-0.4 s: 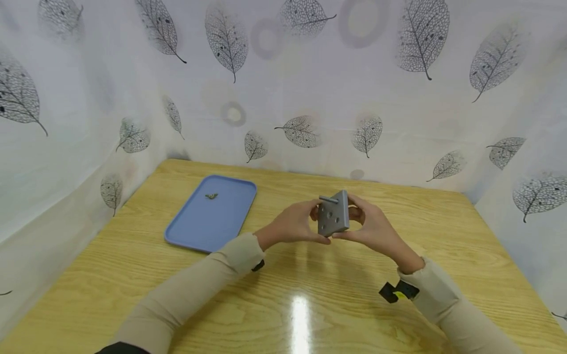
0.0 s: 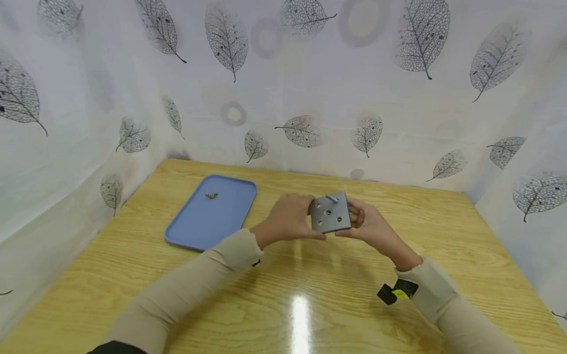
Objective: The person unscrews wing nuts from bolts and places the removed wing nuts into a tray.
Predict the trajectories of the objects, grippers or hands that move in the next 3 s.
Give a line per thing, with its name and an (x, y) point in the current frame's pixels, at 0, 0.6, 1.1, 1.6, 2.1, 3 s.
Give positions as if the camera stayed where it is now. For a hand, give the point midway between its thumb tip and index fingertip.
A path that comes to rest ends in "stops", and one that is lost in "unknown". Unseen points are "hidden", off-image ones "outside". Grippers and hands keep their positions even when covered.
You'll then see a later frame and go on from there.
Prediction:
gray metal plate with holes and a bolt: (330, 213) (324, 216) (320, 213) (315, 212) stops
left hand: (320, 223) (312, 223) (306, 224) (300, 221) (300, 222) (300, 215)
right hand: (337, 215) (333, 216) (327, 212) (328, 211) (328, 211) (321, 214)

